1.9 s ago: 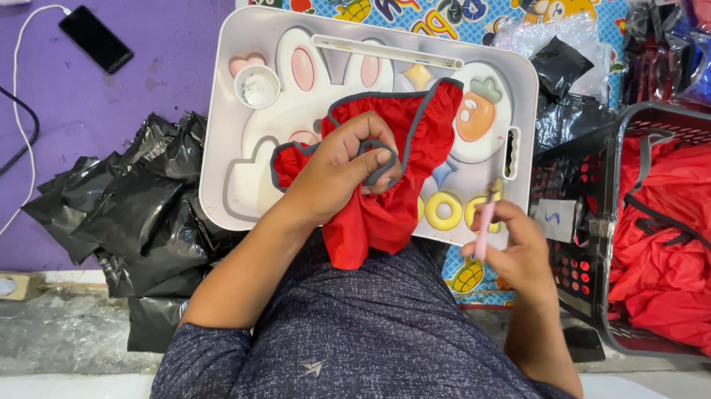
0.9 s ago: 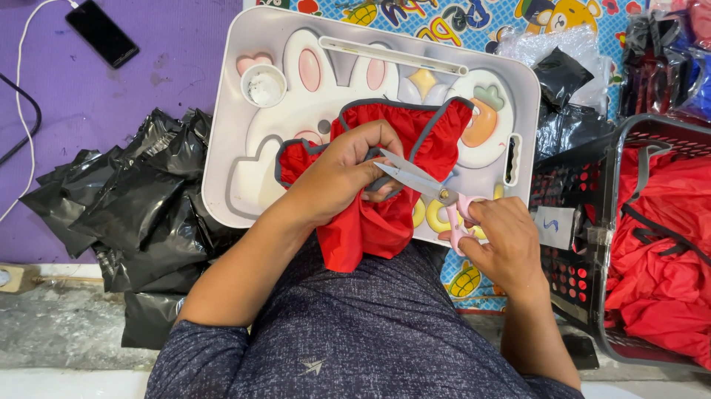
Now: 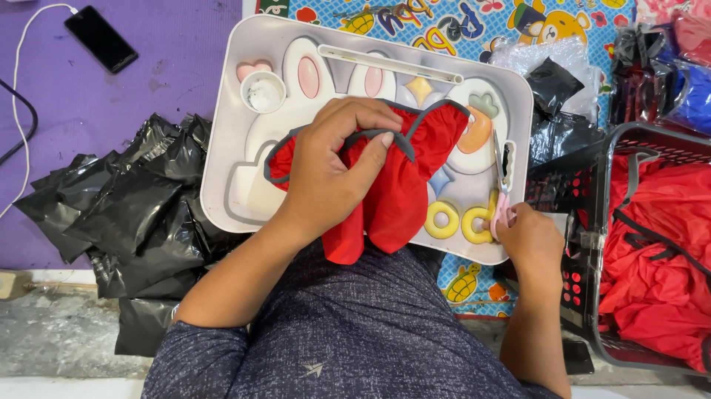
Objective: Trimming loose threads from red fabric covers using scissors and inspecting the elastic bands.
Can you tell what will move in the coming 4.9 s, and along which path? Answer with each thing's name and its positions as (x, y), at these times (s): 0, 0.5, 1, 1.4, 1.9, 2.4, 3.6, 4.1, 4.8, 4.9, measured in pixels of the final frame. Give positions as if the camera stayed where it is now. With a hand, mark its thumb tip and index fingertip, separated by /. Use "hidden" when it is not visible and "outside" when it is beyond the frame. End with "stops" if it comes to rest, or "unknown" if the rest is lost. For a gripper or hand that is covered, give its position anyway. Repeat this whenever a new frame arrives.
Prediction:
red fabric cover with gray elastic trim: (383, 177) (377, 176) (380, 168) (380, 169) (386, 170) (380, 171) (394, 176) (400, 179) (413, 172) (412, 173)
pink-handled scissors: (500, 194) (500, 150) stops
left hand: (389, 131)/(401, 128) (372, 148)/(389, 140) (381, 188)/(401, 170) (371, 191)/(379, 192) (379, 172)/(380, 181) (359, 183)/(347, 196) (325, 158)/(320, 182) (354, 185)/(355, 192) (344, 166)/(340, 171) (339, 162)/(335, 167)
right hand: (502, 225)/(514, 217) (500, 220)/(512, 209) (440, 179)/(434, 181) (441, 170)/(436, 180) (445, 163)/(445, 179) (445, 183)/(448, 184) (477, 156)/(472, 166) (434, 166)/(431, 170) (465, 155)/(464, 159) (470, 152)/(468, 156)

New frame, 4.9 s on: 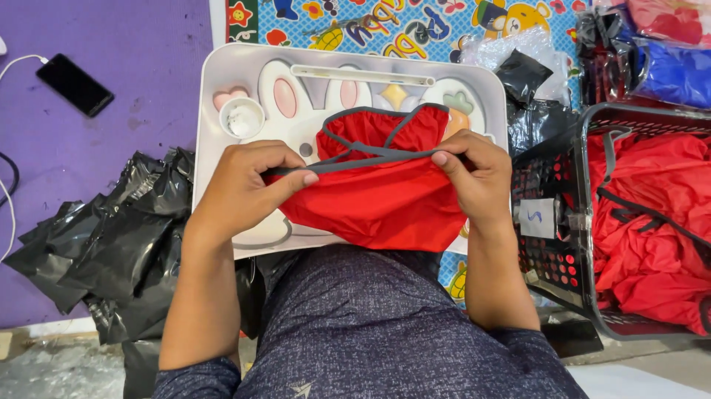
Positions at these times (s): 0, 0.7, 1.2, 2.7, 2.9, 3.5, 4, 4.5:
red fabric cover with gray elastic trim: (380, 177) (365, 174) (367, 180) (374, 173) (357, 173) (347, 178) (330, 183) (349, 187)
left hand: (307, 175)/(304, 181) (264, 140)/(274, 156) (348, 165)/(358, 169) (310, 153)/(321, 155) (308, 134)/(312, 133) (297, 141)/(286, 143) (325, 175)/(335, 184) (312, 162)/(312, 179)
right hand: (434, 151)/(434, 155) (474, 114)/(467, 125) (370, 174)/(367, 133) (466, 125)/(460, 131) (429, 149)/(434, 150) (449, 144)/(451, 148) (401, 152)/(407, 129) (437, 145)/(440, 163)

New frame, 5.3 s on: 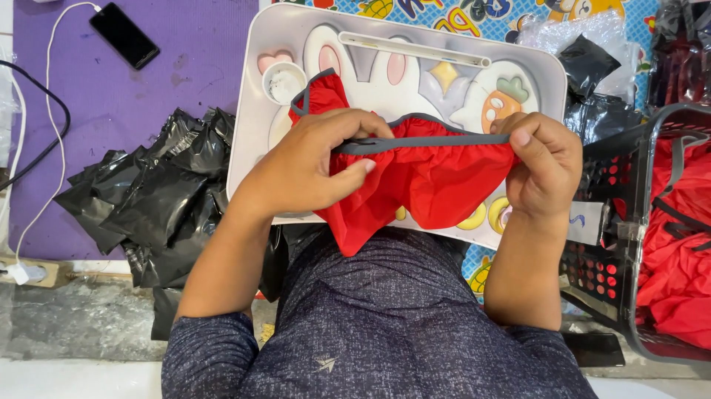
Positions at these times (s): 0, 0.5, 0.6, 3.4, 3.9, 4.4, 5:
red fabric cover with gray elastic trim: (405, 166) (409, 148) (412, 149) (637, 74) (373, 144) (374, 146) (381, 137)
pink-handled scissors: (576, 173) (576, 173) (576, 173) (576, 173) (576, 173) (576, 173) (570, 193)
left hand: (364, 167)/(389, 139) (358, 142)/(355, 149) (354, 138)/(345, 141) (140, 87)/(133, 84) (225, 190)/(205, 142) (252, 174)/(234, 154) (337, 158)/(337, 159)
right hand: (517, 132)/(513, 156) (492, 160)/(499, 157) (486, 163)/(499, 160) (670, 141)/(673, 125) (558, 215)/(565, 181) (487, 217)/(524, 203) (516, 213)/(539, 196)

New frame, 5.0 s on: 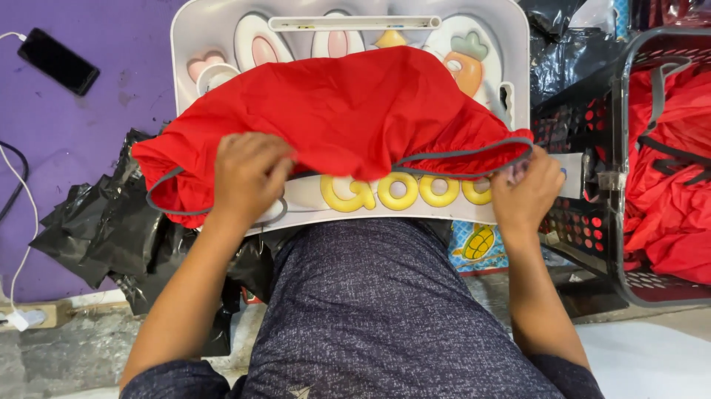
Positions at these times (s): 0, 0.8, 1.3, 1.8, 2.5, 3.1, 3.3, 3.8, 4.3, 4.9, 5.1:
red fabric cover with gray elastic trim: (333, 120) (315, 119) (312, 119) (318, 110) (314, 110) (301, 111) (301, 113) (300, 108) (301, 115) (304, 112) (309, 111)
left hand: (291, 152)/(290, 153) (318, 149)/(310, 135) (268, 124)/(249, 100) (406, 161)/(418, 170) (360, 146)/(355, 144) (396, 165)/(392, 157) (360, 152)/(361, 153) (307, 145)/(328, 150) (321, 145)/(359, 157) (253, 147)/(253, 151) (193, 155)/(189, 150)
right hand: (505, 172)/(527, 149) (538, 166)/(524, 163) (477, 140)/(481, 136) (471, 152)/(477, 158) (484, 164)/(482, 183) (434, 159)/(433, 161) (463, 148)/(457, 162) (473, 145)/(471, 155) (467, 154)/(466, 152) (482, 154)/(478, 143) (499, 154)/(498, 136)

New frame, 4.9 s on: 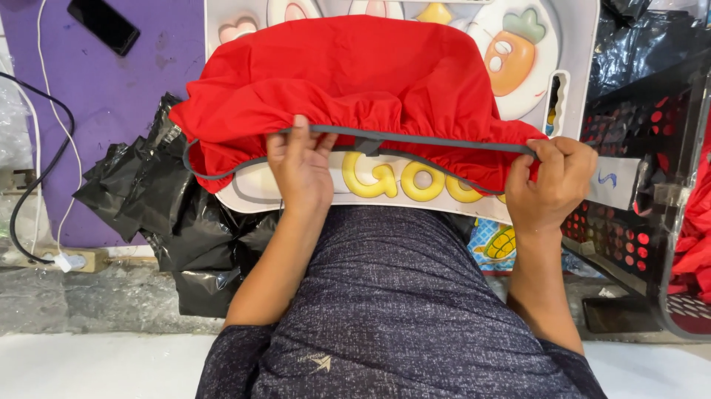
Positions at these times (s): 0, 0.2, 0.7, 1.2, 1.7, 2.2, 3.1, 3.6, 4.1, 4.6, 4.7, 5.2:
red fabric cover with gray elastic trim: (350, 91) (356, 91) (361, 122) (370, 45) (383, 76) (383, 91) (389, 69) (382, 61) (355, 63) (357, 70) (356, 71) (350, 71)
left hand: (295, 122)/(294, 127) (236, 124)/(232, 119) (159, 153)/(175, 131) (110, 96)/(116, 66) (185, 142)/(212, 120) (209, 194)/(249, 205) (420, 70)/(431, 20) (385, 91)/(405, 86) (450, 144)/(471, 135) (446, 156)/(462, 144) (441, 158)/(455, 146) (444, 178)/(458, 155)
right hand: (535, 156)/(534, 143) (555, 158)/(557, 138) (572, 151)/(586, 126) outside (593, 148)/(604, 128) (576, 165)/(593, 134) (560, 157)/(572, 140) (532, 167)/(546, 154) (487, 196)/(501, 178) (503, 96)/(508, 85) (518, 88)/(520, 81) (529, 105)/(546, 97)

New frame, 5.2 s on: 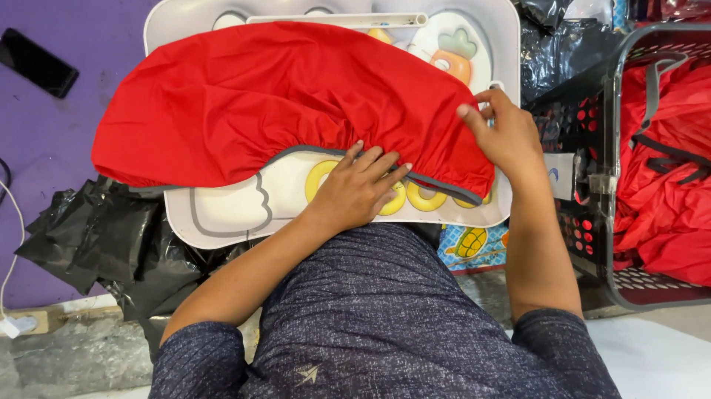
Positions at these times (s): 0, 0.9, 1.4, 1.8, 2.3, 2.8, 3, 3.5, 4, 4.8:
red fabric cover with gray elastic trim: (294, 100) (293, 105) (293, 104) (294, 92) (307, 108) (319, 99) (322, 98) (312, 87) (317, 89) (333, 86)
left hand: (396, 189)/(406, 167) (399, 209)/(410, 176) (393, 208)/(414, 179) (335, 148)/(340, 135) (359, 174)/(367, 164) (362, 180)/(372, 168) (363, 180)/(373, 168) (364, 182)/(378, 168) (149, 90)/(144, 88) (138, 127)/(126, 120)
right hand: (461, 116)/(474, 107) (414, 82)/(423, 53) (416, 57)/(421, 50) (432, 50)/(431, 51) (406, 63)/(419, 40) (420, 39)/(424, 27) (403, 44)/(414, 15) (404, 28)/(405, 19) (395, 30)/(399, 20) (381, 144)/(381, 139)

